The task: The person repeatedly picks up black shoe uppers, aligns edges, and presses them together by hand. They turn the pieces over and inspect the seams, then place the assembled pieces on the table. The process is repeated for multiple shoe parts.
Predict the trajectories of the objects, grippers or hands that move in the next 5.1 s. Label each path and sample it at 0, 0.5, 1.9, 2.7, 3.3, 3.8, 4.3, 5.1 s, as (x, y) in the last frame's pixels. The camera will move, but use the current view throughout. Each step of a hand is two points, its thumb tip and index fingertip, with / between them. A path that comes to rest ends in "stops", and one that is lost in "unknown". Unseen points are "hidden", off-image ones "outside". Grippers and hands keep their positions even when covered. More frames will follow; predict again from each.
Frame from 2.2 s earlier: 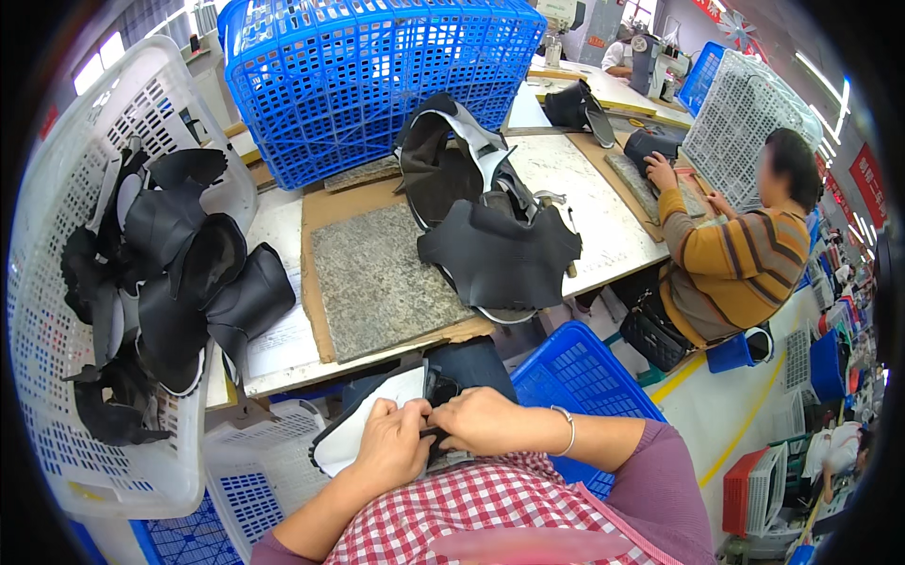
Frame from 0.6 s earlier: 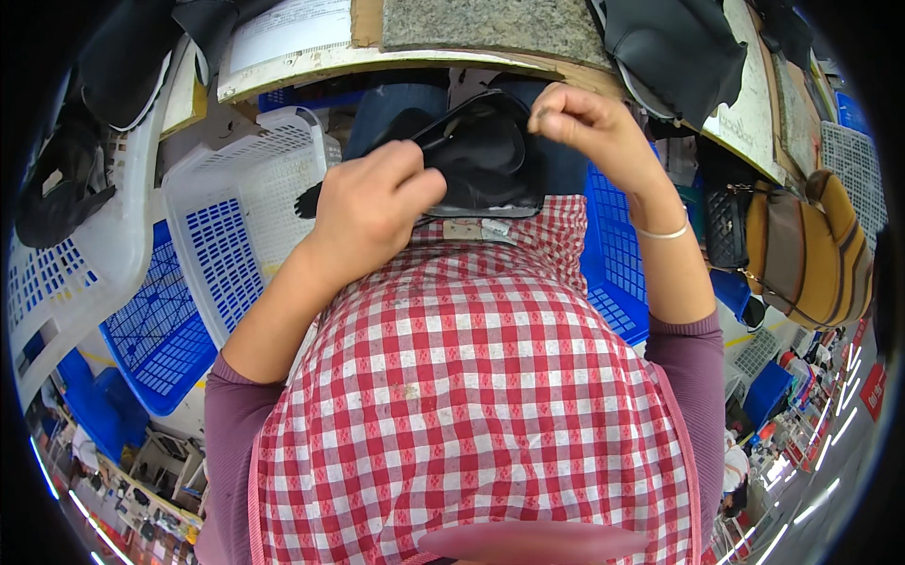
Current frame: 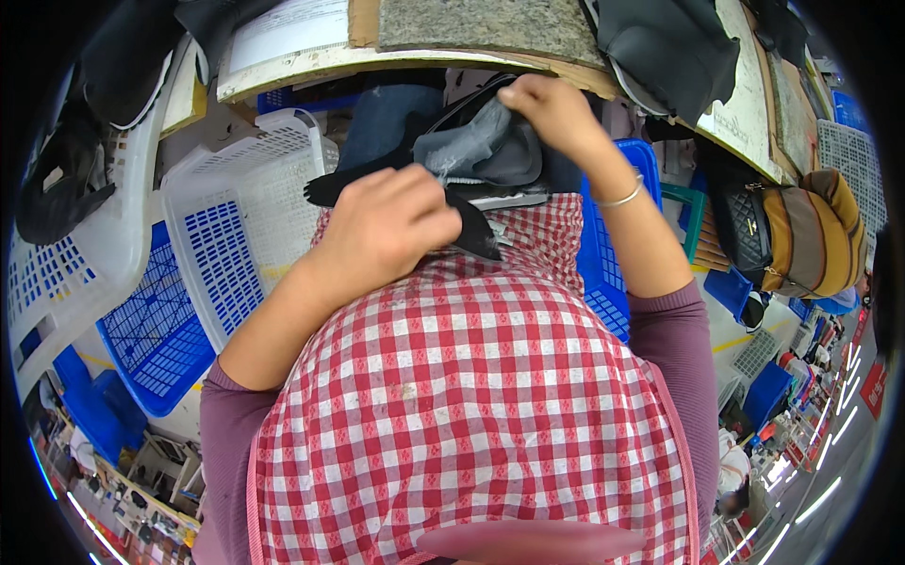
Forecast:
black leather shoe upper: (455, 167) (459, 132) (440, 164) (432, 178) (433, 179) (436, 180) (436, 172) (444, 178)
left hand: (437, 227)/(438, 223) (446, 120)/(430, 108) (438, 140)/(440, 137) (418, 160)/(429, 152) (415, 163)/(427, 153) (413, 168)/(424, 154) (405, 174)/(405, 164) (442, 187)/(450, 162)
right hand: (504, 89)/(506, 96) (473, 184)/(480, 177) (462, 169)/(473, 154) (461, 170)/(455, 123) (460, 171)/(457, 128) (457, 171)/(452, 128) (478, 172)/(487, 143) (486, 175)/(495, 147)

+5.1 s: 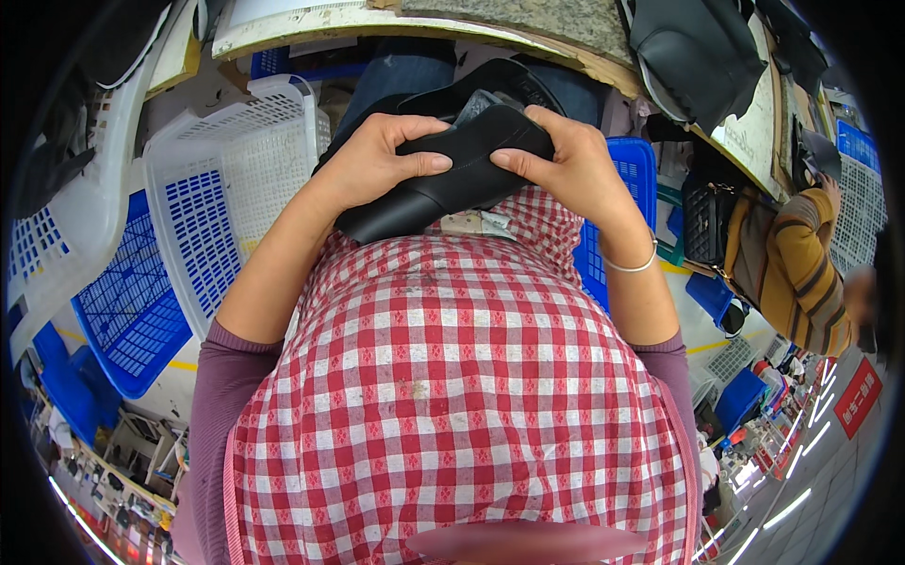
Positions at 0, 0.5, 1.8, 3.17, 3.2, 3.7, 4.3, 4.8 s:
black leather shoe upper: (452, 158) (460, 156) (473, 154) (447, 157) (445, 156) (455, 180) (450, 160) (454, 160)
left hand: (450, 167)/(459, 141) (450, 121)/(458, 119) (462, 122)/(477, 115) (507, 91)/(492, 104) (507, 92)/(490, 105) (509, 100)/(504, 89) (480, 121)/(482, 111) (470, 147)/(467, 139)
right hand: (500, 159)/(510, 131) (513, 140)/(515, 130) (507, 145)/(520, 132) (492, 137)/(513, 116) (490, 136)/(513, 114) (483, 136)/(499, 109) (487, 140)/(504, 116) (493, 140)/(496, 121)

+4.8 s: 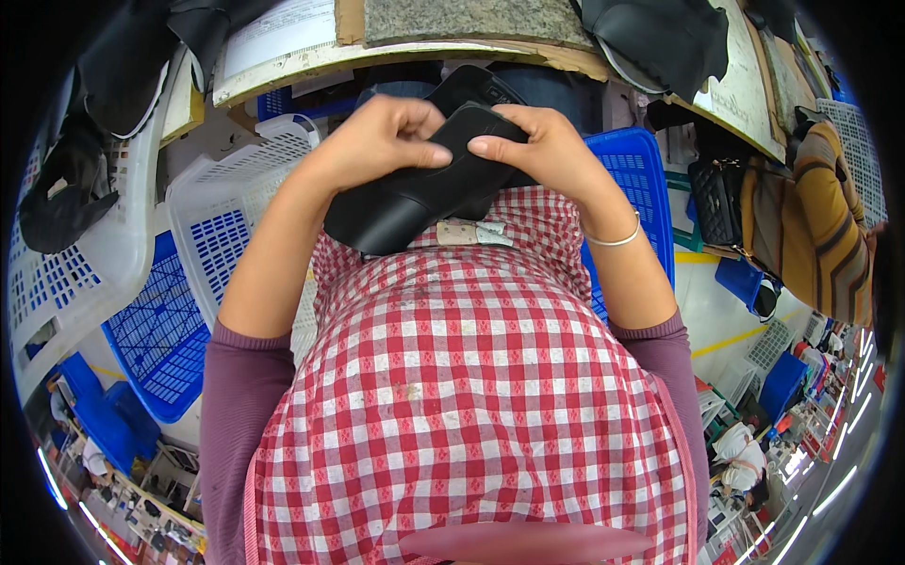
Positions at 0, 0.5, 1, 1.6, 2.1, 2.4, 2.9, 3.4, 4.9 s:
black leather shoe upper: (431, 172) (437, 178) (425, 146) outside hidden hidden hidden hidden hidden
black leather shoe upper: (656, 40) (656, 40) (656, 40) (656, 40) hidden outside outside outside outside
left hand: (450, 159)/(447, 152) (459, 178)/(457, 171) (401, 148)/(388, 127) unknown
right hand: (469, 149)/(472, 131) (482, 155)/(483, 135) (496, 113)/(499, 93) (681, 14)/outside unknown

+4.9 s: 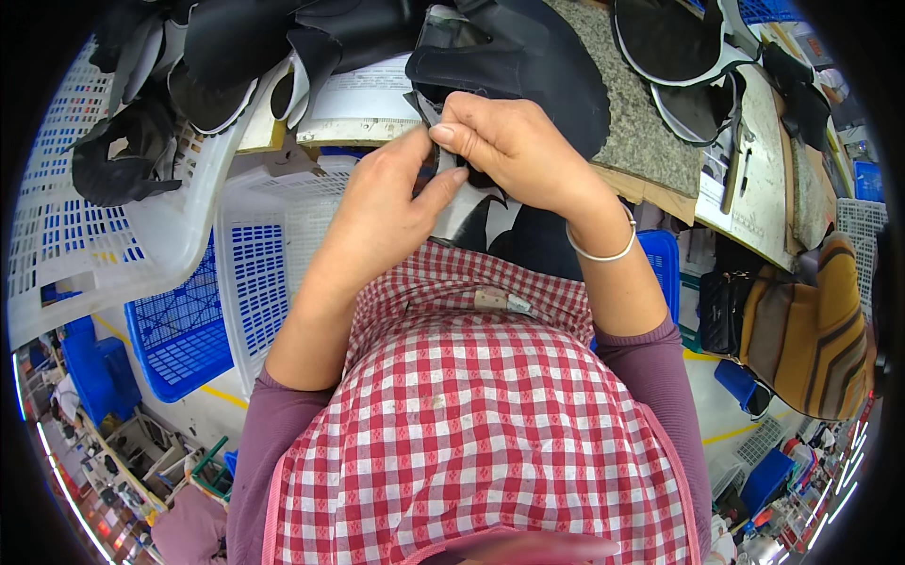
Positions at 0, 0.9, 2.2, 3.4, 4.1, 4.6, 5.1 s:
black leather shoe upper: (495, 99) (522, 143) (551, 170) (500, 40) (496, 91) (484, 103) (490, 97)
left hand: (466, 171)/(435, 167) (484, 137)/(459, 58) (471, 188)/(509, 124) (468, 101)/(502, 82) (452, 119)/(496, 103) (470, 160)/(488, 135) (467, 154)/(484, 129)
right hand: (429, 135)/(454, 138) (558, 84)/(546, 99) (705, 114)/(696, 121) (615, 127)/(600, 66) (573, 140)/(565, 114) (563, 154)/(558, 142) (574, 199)/(558, 172)

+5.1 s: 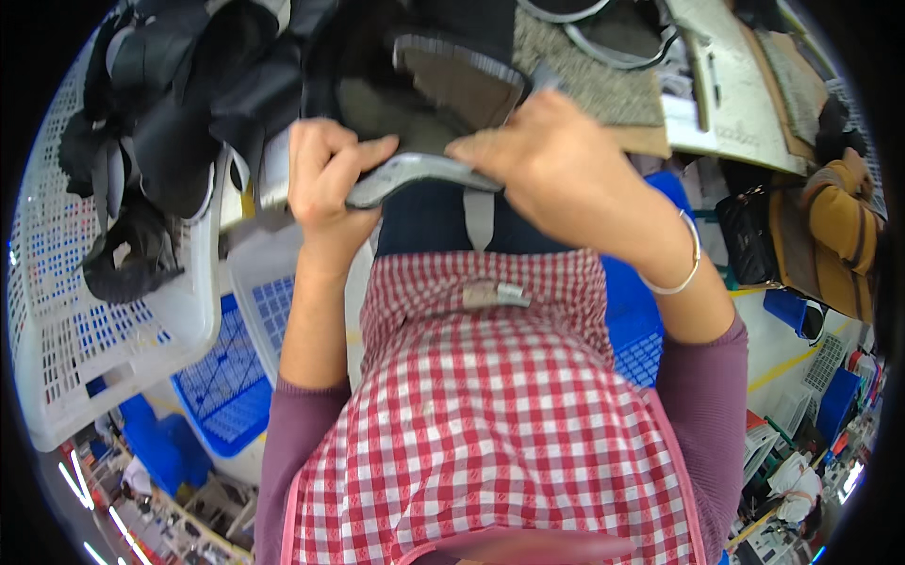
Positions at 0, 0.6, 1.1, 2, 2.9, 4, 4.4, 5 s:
black leather shoe upper: (417, 99) (436, 51) (441, 31) (451, 95) (464, 197) (467, 232) (467, 235) (469, 241)
left hand: (387, 169)/(386, 141) (385, 117)/(389, 91) (433, 128)/(465, 100) (436, 113)/(450, 108) (315, 187)/(352, 198) (449, 268)/(446, 243) (464, 268)/(475, 253) (455, 266)/(466, 253)
right hand: (505, 173)/(474, 153) (474, 122)/(471, 108) (473, 68)/(471, 79) (506, 75)/(499, 62) (507, 267)/(518, 266) (501, 297)/(505, 293) (493, 288)/(492, 282) (485, 267)/(496, 264)

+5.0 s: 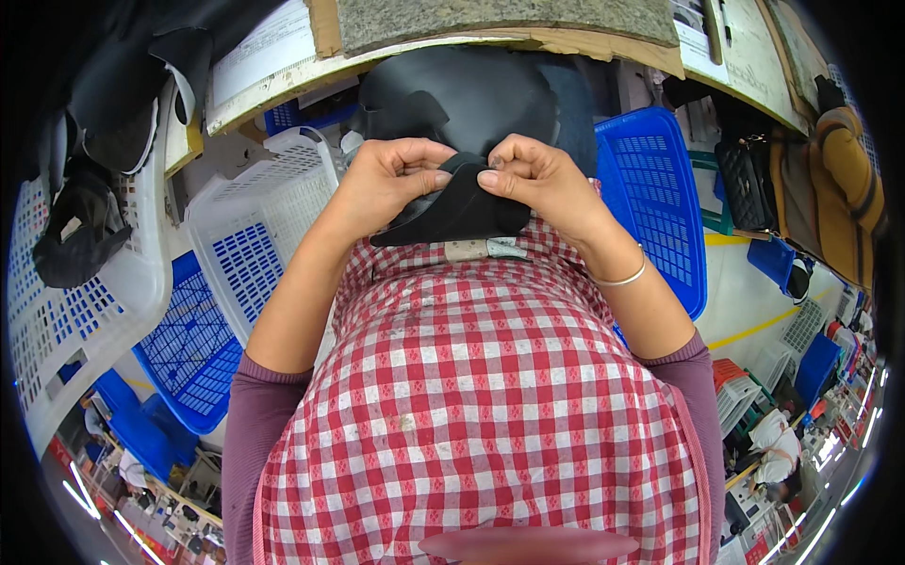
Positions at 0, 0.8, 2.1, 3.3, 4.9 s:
black leather shoe upper: (460, 148) (458, 149) (510, 176) (509, 171) (496, 162)
left hand: (442, 178)/(455, 163) (444, 176)/(460, 159) (462, 134)/(476, 126) (484, 137)/(506, 137) (482, 178)/(454, 96)
right hand: (480, 177)/(492, 175) (479, 173)/(498, 177) (546, 208)/(542, 184) (522, 195)/(508, 176) (531, 121)/(505, 113)

